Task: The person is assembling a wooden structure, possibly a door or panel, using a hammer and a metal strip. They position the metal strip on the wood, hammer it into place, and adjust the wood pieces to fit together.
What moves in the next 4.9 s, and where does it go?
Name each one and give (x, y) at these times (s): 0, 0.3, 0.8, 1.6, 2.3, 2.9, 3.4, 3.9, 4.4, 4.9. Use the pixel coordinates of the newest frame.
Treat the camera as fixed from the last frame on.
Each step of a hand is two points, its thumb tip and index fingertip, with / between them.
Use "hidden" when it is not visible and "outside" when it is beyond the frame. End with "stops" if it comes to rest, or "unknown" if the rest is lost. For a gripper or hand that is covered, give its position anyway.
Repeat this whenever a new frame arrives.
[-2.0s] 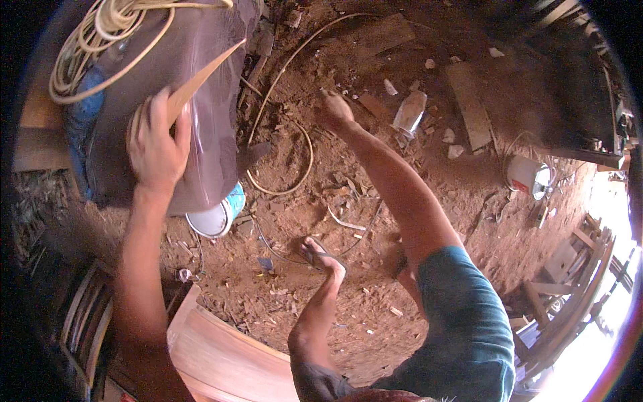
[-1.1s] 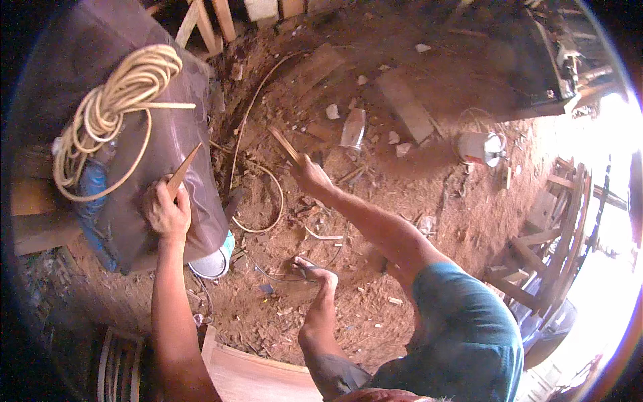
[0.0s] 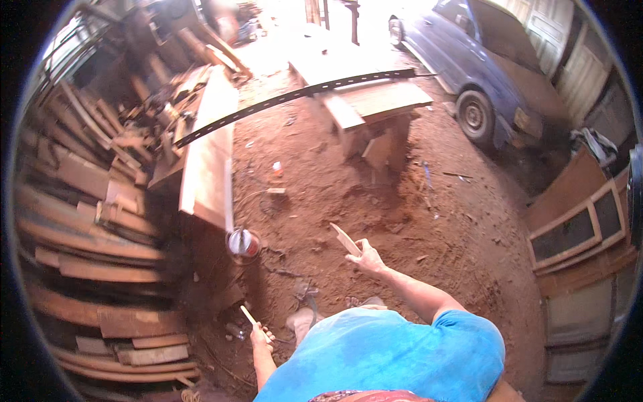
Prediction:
tapered wooden stick: (250, 318) (268, 241) (320, 125) (319, 102) (315, 96) hidden hidden hidden hidden hidden
notched wooden stick: (347, 240) (375, 178) (380, 102) (394, 90) stops
long black metal bar clamp: (301, 92) (301, 92) (301, 92) (301, 92) (322, 104) (338, 103) (347, 101) (401, 88) stops
left hand: (255, 320)/(260, 323) (270, 250)/(275, 255) (321, 134)/(323, 138) (321, 111)/(321, 116) (320, 105)/(320, 105) (325, 91)/(316, 89) (360, 86)/(361, 82) (405, 81)/(404, 75) stops
right hand: (348, 255)/(357, 245) (374, 200)/(377, 200) (384, 118)/(389, 117) (378, 95)/(375, 90) (349, 88)/(350, 87) (353, 88)/(353, 88) (371, 100)/(370, 94) (398, 90)/(399, 90) (428, 81)/(423, 84) (429, 79)/(424, 87)

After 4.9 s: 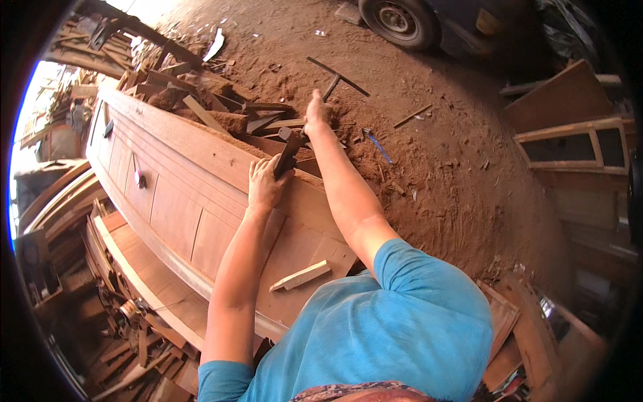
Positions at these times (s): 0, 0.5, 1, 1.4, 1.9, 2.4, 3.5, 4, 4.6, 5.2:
long black metal bar clamp: (288, 156) (291, 152) (291, 162) (242, 266) (246, 257) (243, 261) (242, 258) (293, 150) (283, 150) (283, 152)
right hand: (321, 86)/(319, 101) (319, 86)/(317, 98) (325, 86)/(323, 96) (331, 82)/(329, 96) (328, 82)/(327, 96) (330, 79)/(330, 96) (327, 79)/(329, 97) (312, 226)/(317, 206) (314, 134)/(320, 143) (314, 90)/(311, 104)

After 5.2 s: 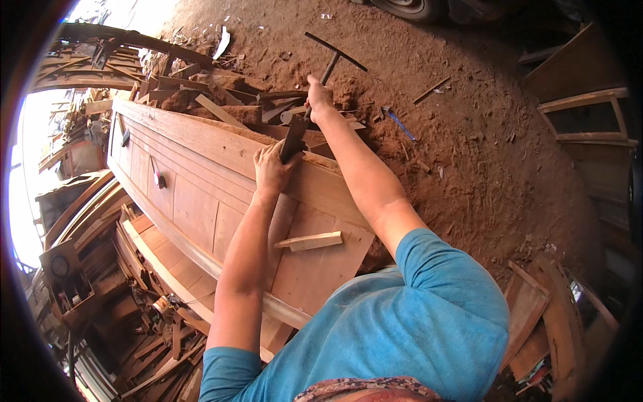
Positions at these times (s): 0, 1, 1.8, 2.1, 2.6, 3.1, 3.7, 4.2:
notched wooden stick: (310, 241) (322, 206) (340, 186) (372, 232) (440, 262) (413, 255) (402, 249) (402, 249)
long black metal bar clamp: (292, 141) (293, 138) (260, 210) (251, 219) (261, 276) stops
small dusty wood scrap: hidden hidden hidden hidden hidden (411, 234) (411, 219) (414, 207)
left hand: (301, 155)/(292, 141) (302, 154)/(290, 142) (298, 154)/(289, 148) (297, 155)/(280, 134) (379, 307)/(373, 297) (413, 309)/(405, 306) (421, 304)/(415, 303) (423, 302)/(417, 302)
right hand: (310, 75)/(310, 88) (352, 216)/(347, 203) (361, 202)/(357, 190) (402, 254)/(402, 241) (450, 274)/(449, 268) (419, 261)/(420, 254) (407, 222)/(414, 214) (393, 218)/(390, 214)

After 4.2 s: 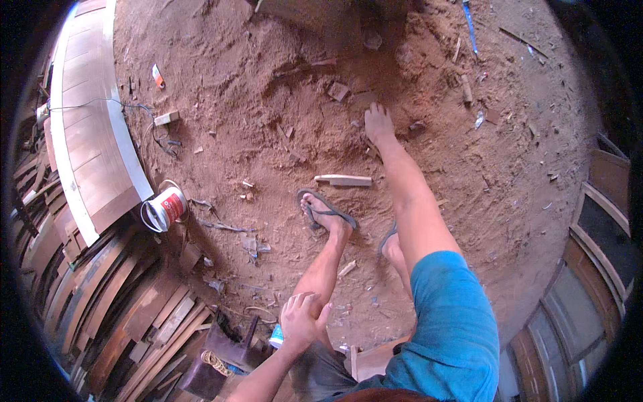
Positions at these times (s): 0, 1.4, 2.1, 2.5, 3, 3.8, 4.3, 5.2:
small square wood block: (339, 91) (342, 91) (450, 276) hidden hidden hidden hidden hidden
flat dark wood offcut: (364, 99) (413, 136) (413, 136) hidden hidden hidden hidden hidden
left hand: (329, 307)/(318, 299) (340, 308)/(325, 304) (377, 331)/(364, 312) unknown
right hand: (370, 118)/(368, 109) (339, 94)/(342, 85) (445, 241)/(437, 214) unknown

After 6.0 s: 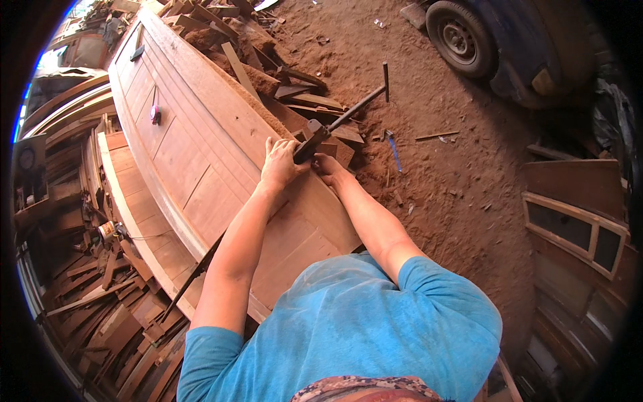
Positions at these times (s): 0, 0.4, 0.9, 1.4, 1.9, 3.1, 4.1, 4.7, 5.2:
long black metal bar clamp: (306, 149) (253, 212) (233, 229) (249, 211) (254, 206) (256, 206) (237, 224) (237, 225) (234, 229)
right hand: (312, 151)/(307, 154) (367, 118)/(365, 122) (391, 71)/(395, 86) (393, 90)/(383, 76) (376, 77)/(392, 90) (372, 77)/(390, 85) (376, 72)/(390, 84) (390, 69)/(392, 77) (381, 67)/(390, 80)

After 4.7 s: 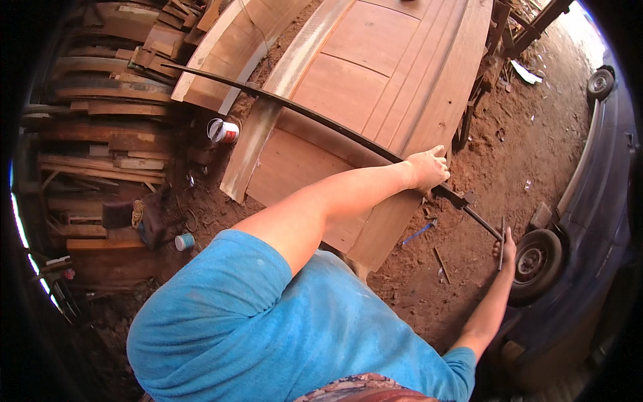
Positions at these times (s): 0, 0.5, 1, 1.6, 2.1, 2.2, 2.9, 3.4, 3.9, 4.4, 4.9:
long black metal bar clamp: (327, 123) (322, 121) (329, 112) (321, 102) (329, 107) (327, 113) (330, 115) (332, 116) (345, 110) (321, 104) (277, 89)
left hand: (434, 190)/(439, 178) (428, 197)/(441, 177) (272, 156)/(254, 142) (252, 183)/(257, 182) (250, 180)/(257, 178) (251, 182)/(259, 180) (247, 180)/(256, 178) (248, 186)/(256, 181) (250, 186)/(257, 182) (245, 189)/(257, 184) (191, 174)/(199, 172)
right hand: (508, 232)/(501, 233) (510, 225)/(499, 234) (511, 227)/(504, 237) (510, 226)/(513, 223) (514, 226)/(509, 232) (513, 224)/(506, 234) (511, 234)/(510, 229) (514, 226)/(503, 238) (502, 233)/(499, 239) (487, 196)/(493, 197) (293, 161)/(305, 161)

